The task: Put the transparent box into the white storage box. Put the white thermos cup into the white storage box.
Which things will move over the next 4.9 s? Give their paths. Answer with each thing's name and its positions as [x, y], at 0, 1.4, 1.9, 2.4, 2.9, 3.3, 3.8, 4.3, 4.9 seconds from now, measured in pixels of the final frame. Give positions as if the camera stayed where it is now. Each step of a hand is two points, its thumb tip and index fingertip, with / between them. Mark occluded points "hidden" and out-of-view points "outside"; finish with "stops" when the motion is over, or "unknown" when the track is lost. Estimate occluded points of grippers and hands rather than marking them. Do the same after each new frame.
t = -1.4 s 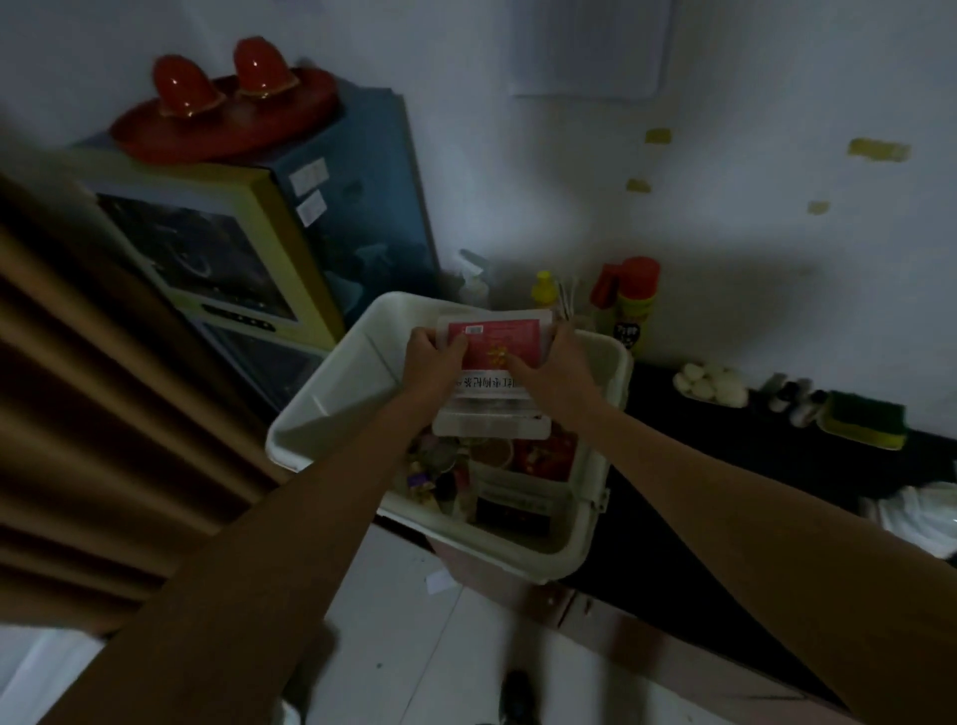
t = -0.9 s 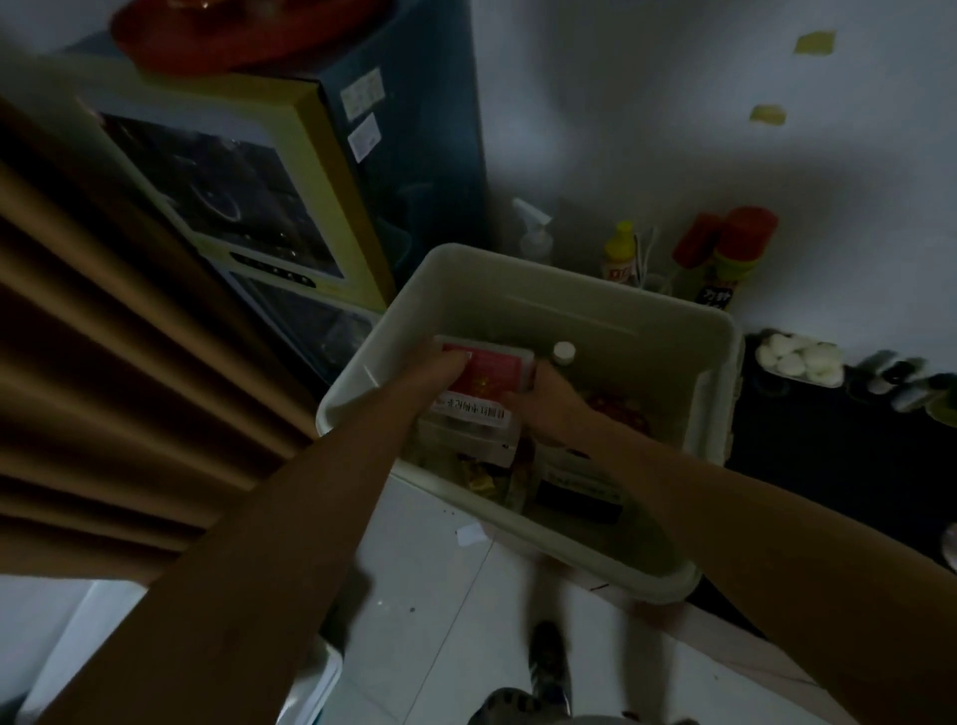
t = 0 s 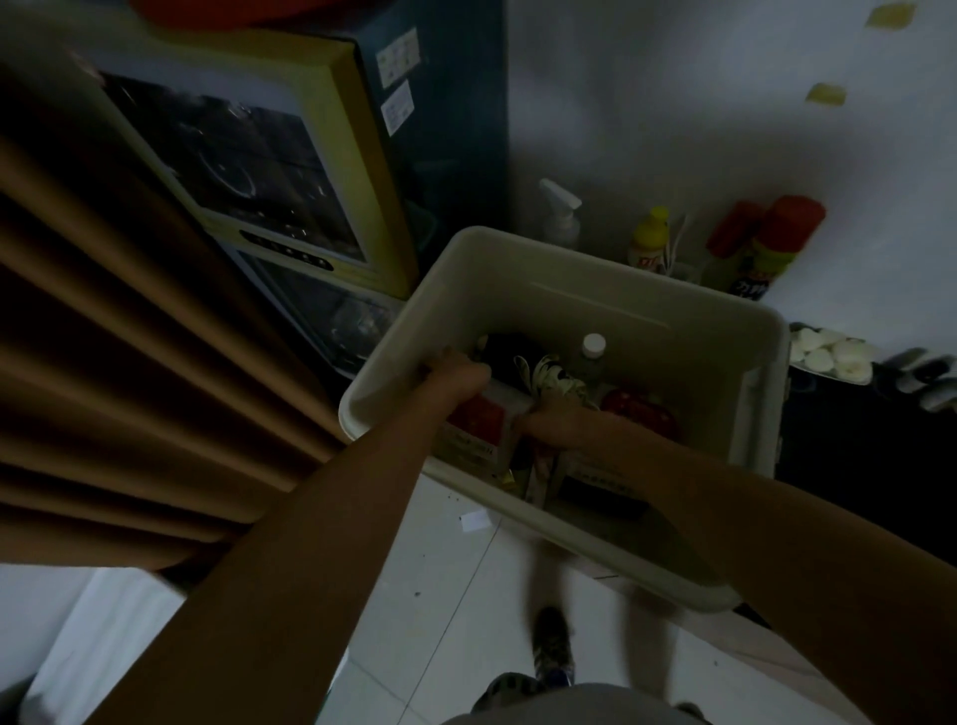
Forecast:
left hand: [491, 376]/[469, 374] outside outside outside outside outside outside outside outside
right hand: [511, 430]/[519, 440] outside outside outside outside outside outside outside outside

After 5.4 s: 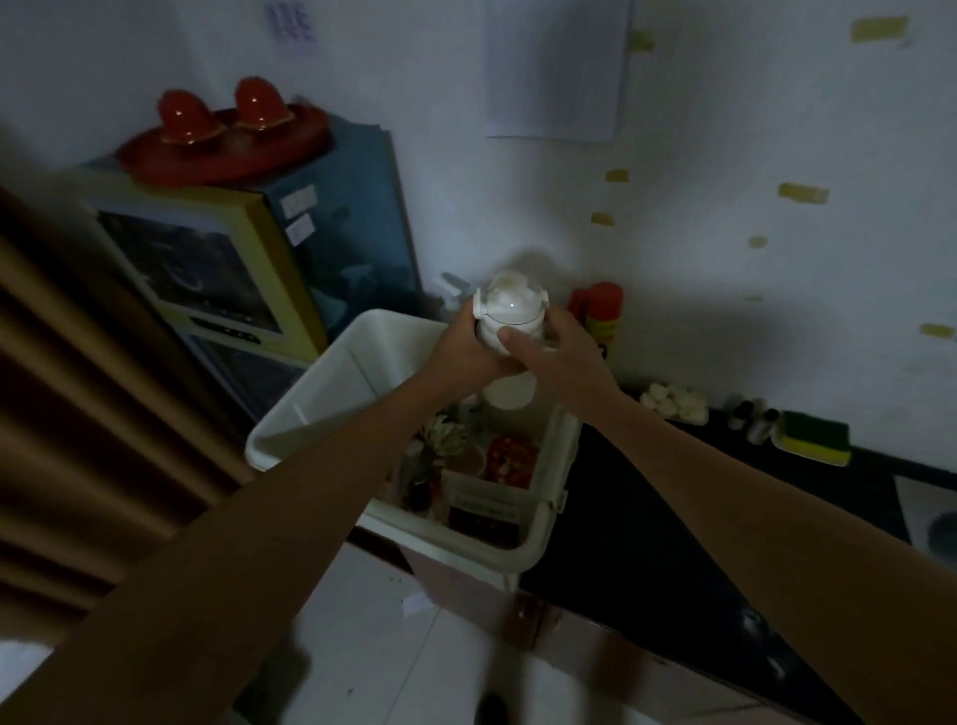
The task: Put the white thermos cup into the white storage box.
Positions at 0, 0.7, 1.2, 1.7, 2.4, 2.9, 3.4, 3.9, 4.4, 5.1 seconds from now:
white thermos cup: [510, 332] [462, 366] [473, 373] [435, 393] [444, 473] [460, 502] [457, 501] [447, 500] [441, 496] [454, 507]
left hand: [541, 358]/[512, 307] [486, 394]/[472, 354] [485, 390]/[485, 359] [446, 403]/[450, 373] [450, 494]/[460, 449] [450, 522]/[465, 482] [445, 512]/[450, 494] [440, 516]/[447, 498] [444, 494]/[456, 472] [387, 446]/[380, 417]
right hand: [500, 331]/[518, 304] [449, 362]/[476, 341] [455, 371]/[489, 354] [424, 385]/[447, 359] [432, 483]/[455, 432] [439, 524]/[463, 485] [450, 516]/[457, 468] [443, 524]/[447, 451] [430, 490]/[437, 484] [385, 441]/[378, 409]

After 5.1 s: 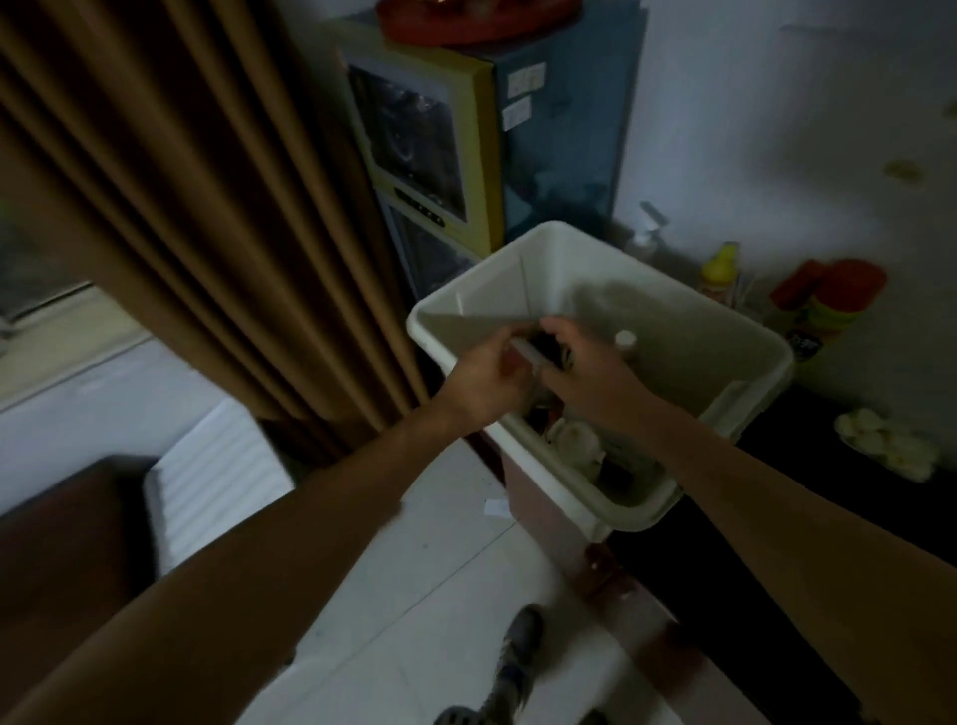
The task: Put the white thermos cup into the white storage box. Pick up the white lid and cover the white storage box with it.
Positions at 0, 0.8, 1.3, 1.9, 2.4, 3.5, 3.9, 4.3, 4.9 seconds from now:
white ribbed lid: [217, 481] [217, 481] [217, 481] [217, 481] [217, 481] [207, 501] [205, 506] [210, 504] [218, 505]
left hand: [533, 363]/[534, 332] [259, 525]/[249, 478] [81, 561]/[82, 517] [149, 512]/[145, 489] [224, 513]/[222, 500] [221, 516]/[219, 499] [223, 524]/[217, 519] [238, 518]/[237, 517] [255, 527]/[257, 513]
right hand: [532, 357]/[535, 323] [253, 521]/[251, 465] [100, 552]/[108, 505] [166, 503]/[177, 477] [232, 496]/[238, 476] [229, 485]/[242, 478] [229, 493]/[243, 491] [244, 491]/[255, 483] [269, 498]/[274, 494]

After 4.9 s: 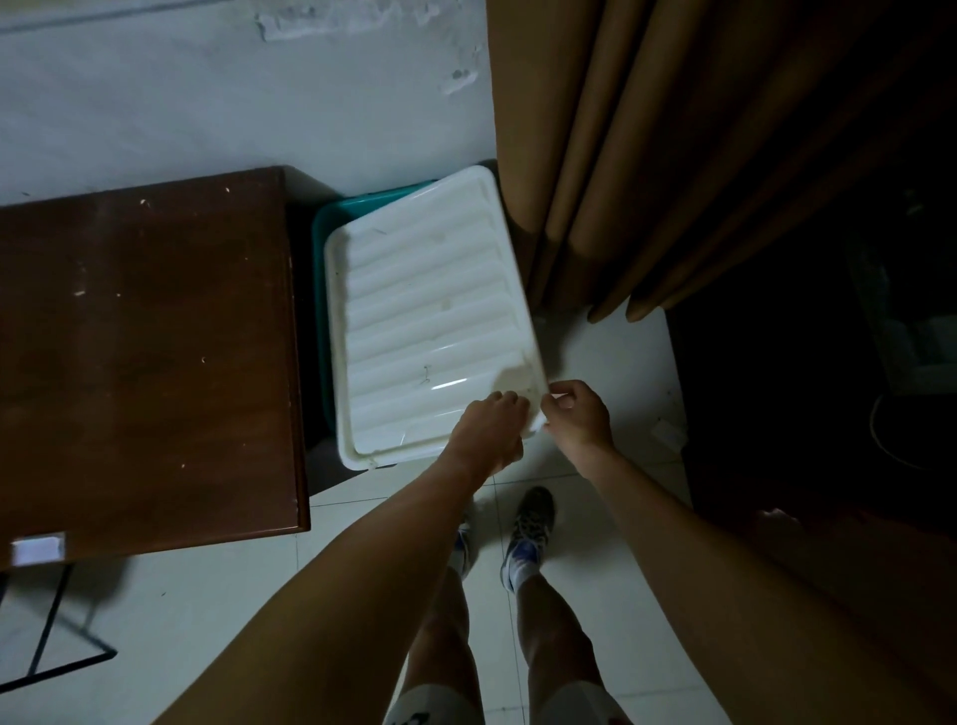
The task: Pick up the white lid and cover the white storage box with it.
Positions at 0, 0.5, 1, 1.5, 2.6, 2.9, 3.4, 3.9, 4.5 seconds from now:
white ribbed lid: [432, 323] [435, 322] [433, 322] [433, 322] [432, 323] [436, 330] [444, 315] [503, 396] [653, 451]
left hand: [517, 437]/[519, 409] [521, 433]/[522, 411] [523, 434]/[521, 407] [518, 436]/[519, 412] [521, 436]/[525, 413] [531, 430]/[533, 410] [524, 422]/[510, 409] [481, 362]/[474, 304] [717, 392]/[763, 295]
right hand: [545, 400]/[549, 392] [525, 416]/[533, 412] [521, 424]/[525, 410] [521, 432]/[519, 420] [535, 403]/[533, 405] [540, 389]/[533, 393] [591, 380]/[581, 383] [756, 395]/[734, 374] outside

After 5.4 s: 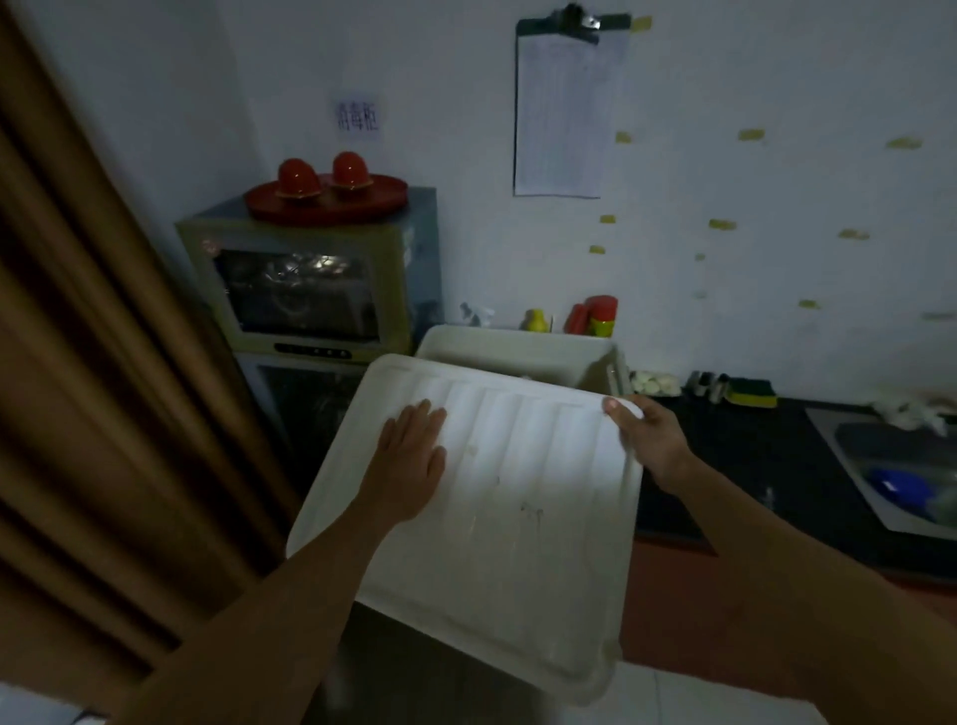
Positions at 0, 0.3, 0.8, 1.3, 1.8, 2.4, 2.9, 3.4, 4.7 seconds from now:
white ribbed lid: [478, 508] [532, 450] [536, 415] [517, 406] [522, 398] [521, 395] [516, 384] stops
left hand: [439, 447]/[440, 410] [500, 409]/[497, 375] [532, 380]/[525, 354] [516, 370]/[511, 348] [526, 362]/[517, 345] [520, 359]/[508, 344] [514, 369]/[512, 368] [566, 387]/[565, 381] [500, 372]/[497, 373]
right hand: [607, 404]/[606, 411] [648, 360]/[645, 367] [636, 335]/[634, 343] [622, 337]/[619, 337] [625, 335]/[619, 333] [603, 331]/[600, 328] [578, 364]/[579, 351] [619, 378]/[625, 363] [600, 372]/[611, 356]

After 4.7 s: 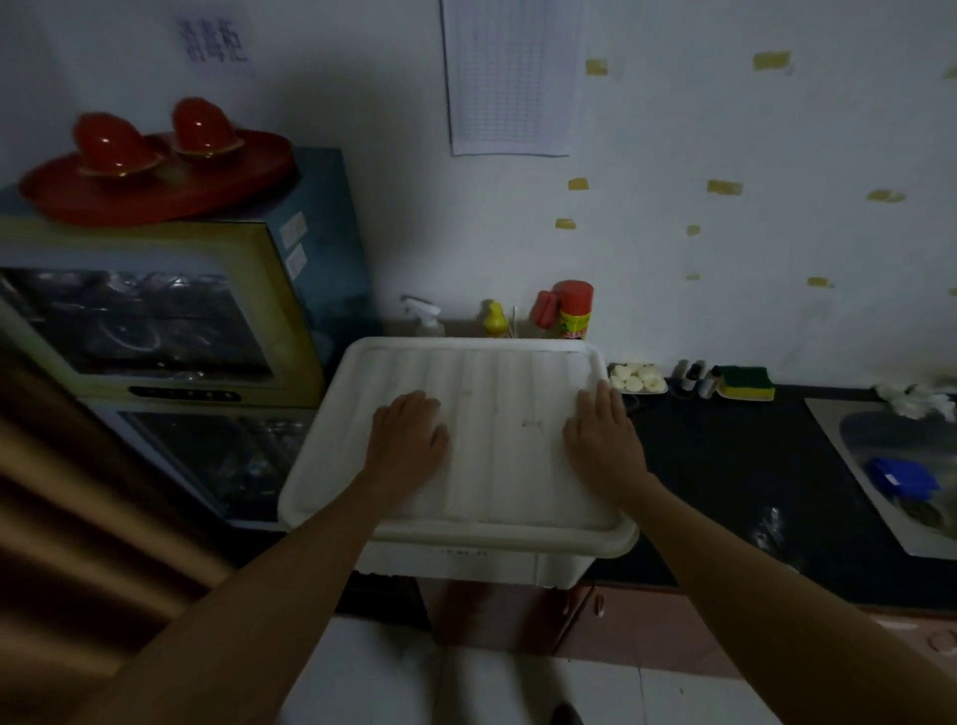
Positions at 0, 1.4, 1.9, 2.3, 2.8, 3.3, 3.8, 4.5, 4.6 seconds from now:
white ribbed lid: [465, 439] [468, 444] [485, 444] [490, 443] [490, 441] [493, 451] [479, 470] [422, 605] [407, 652]
white storage box: [468, 493] [468, 493] [468, 493] [468, 493] [468, 493] [493, 499] [481, 531] outside outside
left hand: [436, 427]/[433, 425] [323, 434]/[310, 425] [343, 431]/[325, 419] [353, 418]/[329, 423] [349, 409]/[327, 420] [357, 409]/[329, 431] [333, 429]/[299, 450] [181, 654]/[154, 706] outside
right hand: [572, 418]/[586, 390] [525, 411]/[544, 381] [546, 410]/[560, 375] [566, 403]/[577, 384] [618, 397]/[629, 398] [623, 402]/[632, 402] [621, 414]/[626, 415] [578, 472]/[579, 467] [563, 494]/[561, 487]

